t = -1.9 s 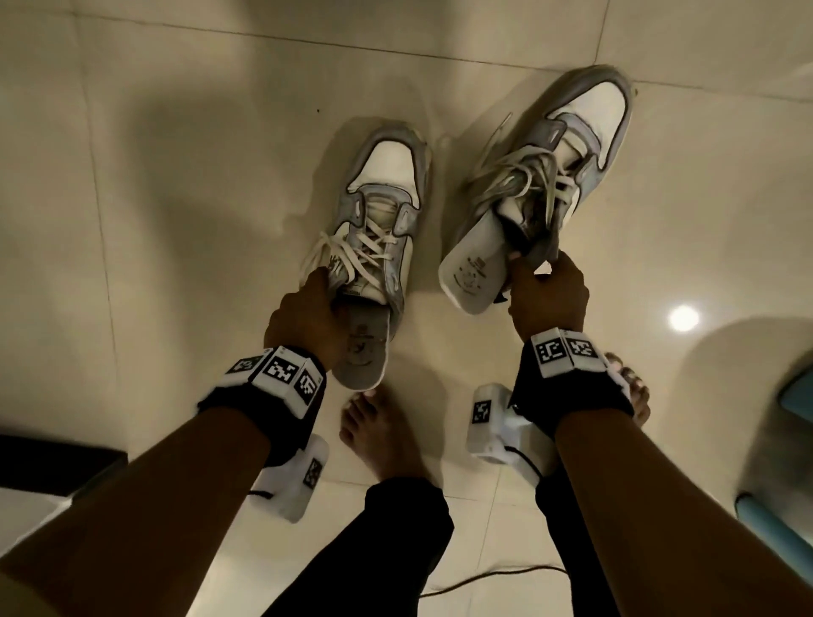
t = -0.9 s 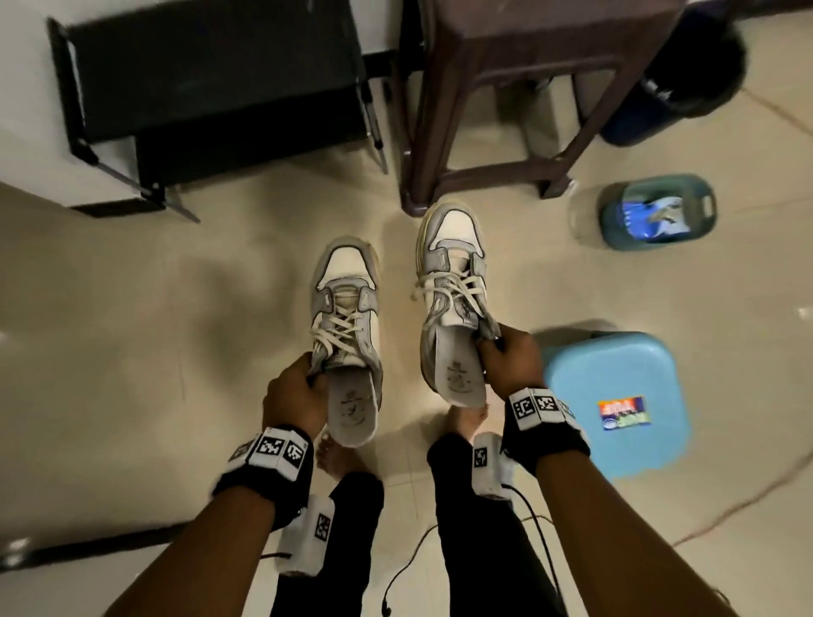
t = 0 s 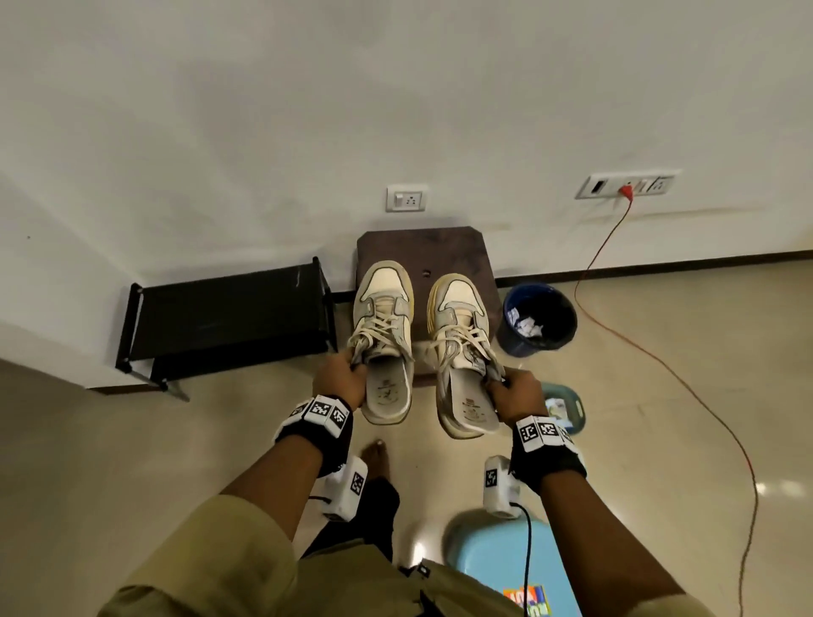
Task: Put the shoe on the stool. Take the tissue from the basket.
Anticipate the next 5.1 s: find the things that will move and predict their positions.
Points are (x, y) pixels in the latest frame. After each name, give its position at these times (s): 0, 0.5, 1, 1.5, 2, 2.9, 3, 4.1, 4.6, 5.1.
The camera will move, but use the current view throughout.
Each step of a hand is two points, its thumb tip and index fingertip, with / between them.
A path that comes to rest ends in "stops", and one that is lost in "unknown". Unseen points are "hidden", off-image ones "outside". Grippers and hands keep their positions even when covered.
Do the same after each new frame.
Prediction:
grey and white sneaker: (384, 338) (400, 272) (402, 268) (401, 273) (403, 271) (397, 276) stops
grey and white sneaker: (462, 351) (469, 282) (461, 260) (452, 267) stops
left hand: (363, 365)/(366, 361) (387, 281)/(386, 282) (392, 277)/(389, 270) (391, 282)/(387, 277) (395, 283)/(392, 280) (419, 317)/(405, 297) (426, 326)/(414, 305) (576, 384)/(572, 376) (541, 419)/(540, 418) (539, 430)/(534, 429)
right hand: (487, 378)/(485, 385) (493, 293)/(493, 302) (484, 270)/(481, 275) (473, 276)/(471, 279) (469, 275)/(469, 276) (486, 292)/(486, 292) (496, 300)/(497, 298) (607, 390)/(605, 388) (558, 412)/(552, 409) (539, 418)/(539, 420)

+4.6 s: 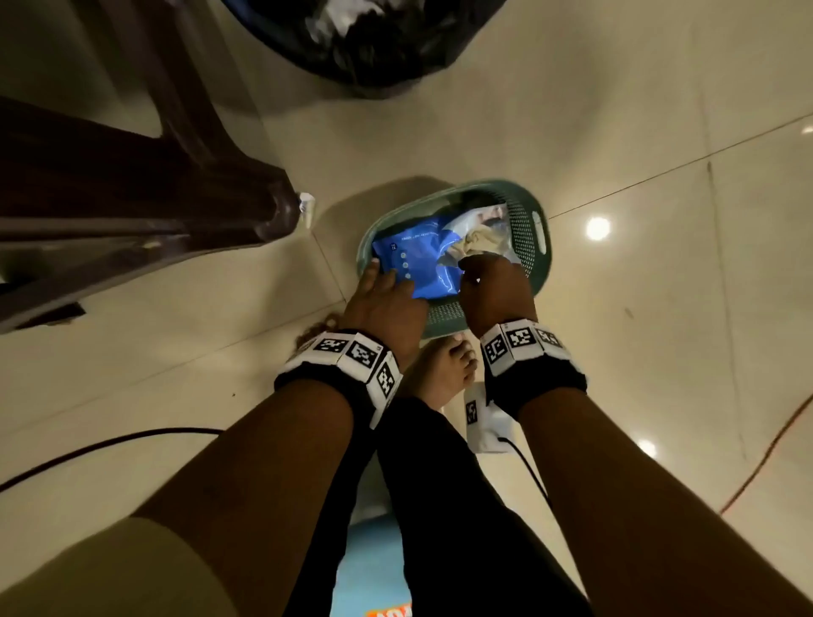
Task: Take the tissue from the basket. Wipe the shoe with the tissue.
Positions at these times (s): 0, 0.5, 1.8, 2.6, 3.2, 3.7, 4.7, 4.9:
left hand: (413, 321)/(423, 300) (432, 311)/(430, 295) (450, 287)/(452, 274) unknown
right hand: (469, 277)/(458, 261) (443, 262)/(448, 260) (521, 230)/(502, 235) unknown

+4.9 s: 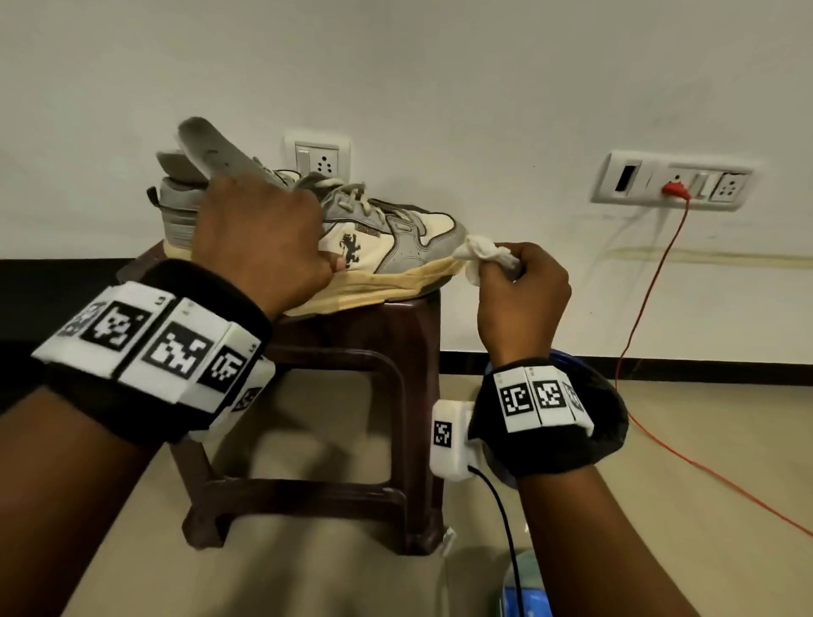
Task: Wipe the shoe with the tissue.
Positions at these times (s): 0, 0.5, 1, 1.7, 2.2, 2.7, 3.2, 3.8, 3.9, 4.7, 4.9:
grey and white sneaker: (349, 251) (348, 275) (348, 270) (354, 268) (352, 267) (355, 264) (355, 261) (350, 256) (350, 258) (353, 268) (351, 270)
white tissue: (484, 256) (474, 255) (457, 257) (444, 251) (405, 271) (389, 283) (387, 272) (354, 286) (341, 279) (386, 234) (366, 234)
left hand: (353, 256)/(306, 240) (335, 258)/(289, 251) (343, 252)/(304, 237) (347, 230)/(314, 230) (335, 238)/(326, 223) (332, 232)/(322, 213) (335, 221)/(327, 204) (331, 217)/(326, 198) (333, 219)/(329, 200) (346, 235)/(337, 224) (341, 236)/(337, 224)
right hand: (497, 253)/(488, 250) (473, 265)/(475, 252) (462, 276)/(463, 246) (459, 274)/(453, 249) (430, 291)/(423, 267) (392, 311)/(389, 287) (382, 304)/(377, 287) (357, 305)/(351, 290) (349, 306)/(344, 285) (391, 256)/(385, 231) (371, 260)/(363, 235)

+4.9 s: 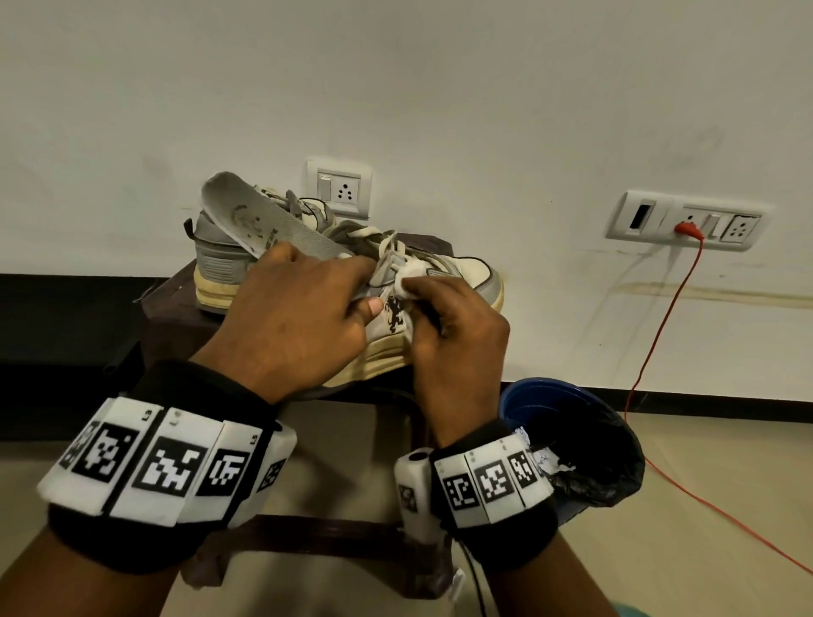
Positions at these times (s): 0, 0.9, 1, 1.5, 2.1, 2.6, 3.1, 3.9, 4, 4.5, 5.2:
grey and white sneaker: (385, 308) (370, 306) (390, 286) (380, 304) (387, 289) (386, 296) (388, 298) (395, 284) (393, 285) (392, 276) (403, 319)
white tissue: (409, 276) (401, 269) (354, 304) (421, 291) (420, 310) (438, 297) (428, 319) (362, 310) (368, 303) (349, 314) (412, 296)
left hand: (391, 282)/(383, 267) (351, 311)/(381, 235) (352, 309)/(383, 239) (356, 323)/(387, 248) (350, 312)/(348, 270) (379, 292)/(368, 261) (379, 295)/(375, 268) (382, 324)/(388, 288) (379, 337)/(388, 291) (377, 355)/(402, 297) (376, 386)/(420, 291)
right hand: (412, 302)/(407, 278) (400, 301)/(395, 273) (367, 325)/(358, 299) (421, 319)/(414, 299) (414, 328)/(412, 306) (446, 309)/(447, 295) (441, 327)/(437, 307) (387, 330)/(377, 303) (391, 324)/(382, 299) (378, 330)/(365, 304) (430, 312)/(421, 293)

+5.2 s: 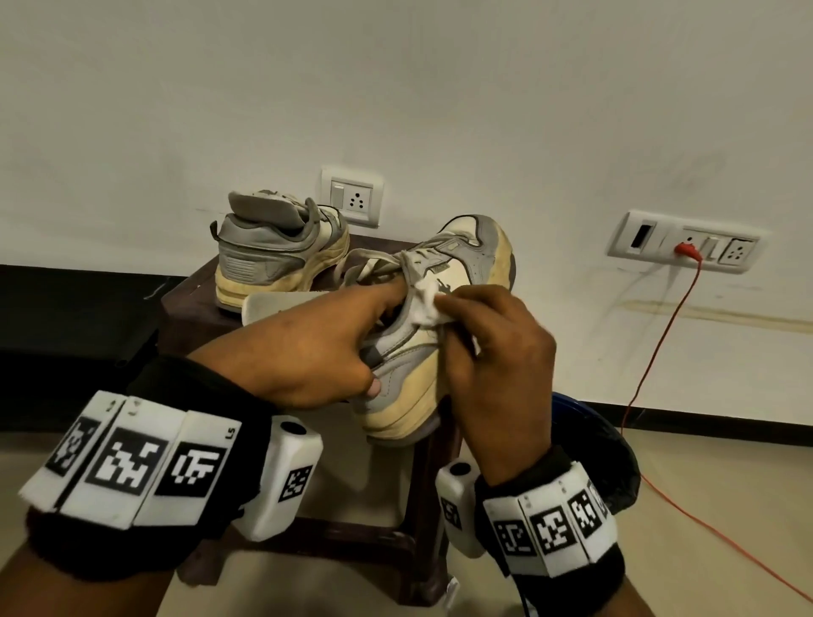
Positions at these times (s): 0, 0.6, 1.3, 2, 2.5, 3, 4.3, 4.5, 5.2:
grey and white sneaker: (419, 324) (409, 322) (410, 316) (409, 311) (420, 303) (432, 313) (456, 322) (454, 324) (452, 329)
white tissue: (428, 303) (447, 306) (433, 340) (426, 361) (454, 328) (468, 352) (494, 321) (497, 330) (486, 302)
left hand: (392, 387)/(435, 299) (376, 376)/(410, 299) (389, 368)/(413, 283) (402, 344)/(411, 268) (433, 315)/(364, 292) (429, 313)/(414, 305) (485, 292)/(483, 313) (472, 294)/(474, 313) (481, 302)/(490, 308)
right hand: (445, 319)/(436, 301) (456, 327)/(445, 303) (446, 360)/(427, 338) (446, 381)/(427, 358) (473, 337)/(455, 316) (478, 373)/(467, 350) (514, 337)/(504, 317) (507, 347)/(494, 328) (498, 330)/(488, 304)

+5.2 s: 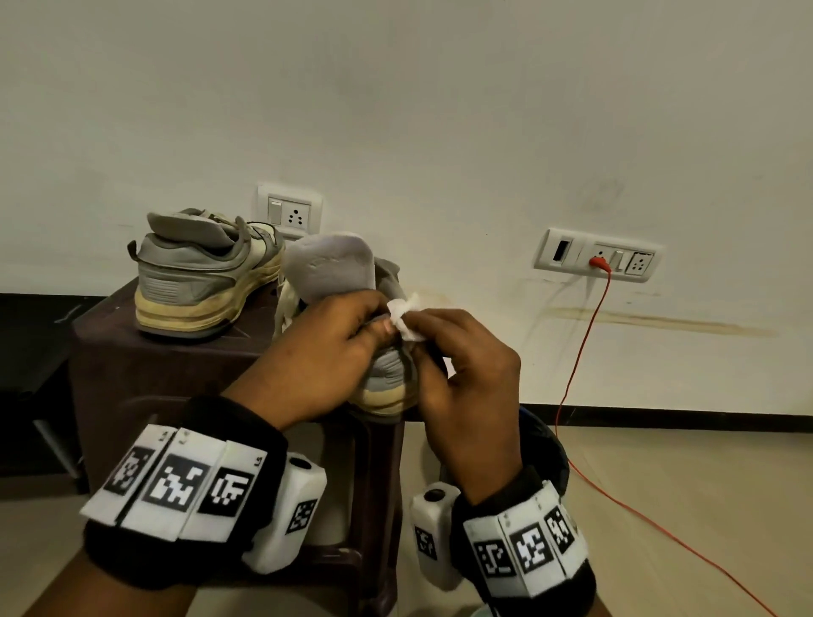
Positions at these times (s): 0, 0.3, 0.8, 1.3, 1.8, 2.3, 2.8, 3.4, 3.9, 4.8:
grey and white sneaker: (375, 343) (355, 324) (371, 341) (397, 344) (366, 326) (392, 335) (421, 324) (404, 376) (298, 386) (277, 393)
white tissue: (404, 317) (422, 310) (436, 301) (462, 286) (430, 312) (440, 319) (465, 317) (466, 308) (375, 343) (345, 387)
left hand: (400, 317)/(410, 322) (387, 357)/(413, 331) (407, 349)/(436, 330) (438, 332)/(464, 308) (413, 387)/(454, 325) (430, 374)/(473, 315) (443, 361)/(462, 280) (406, 398)/(441, 310) (301, 412)/(334, 331) (277, 389)/(301, 319)
right hand: (416, 343)/(406, 319) (430, 332)/(424, 314) (452, 324)/(444, 304) (484, 321)/(468, 294) (452, 338)/(438, 311) (475, 338)/(463, 314) (505, 335)/(490, 314) (489, 328)/(471, 303) (402, 361)/(382, 337) (369, 416)/(347, 391)

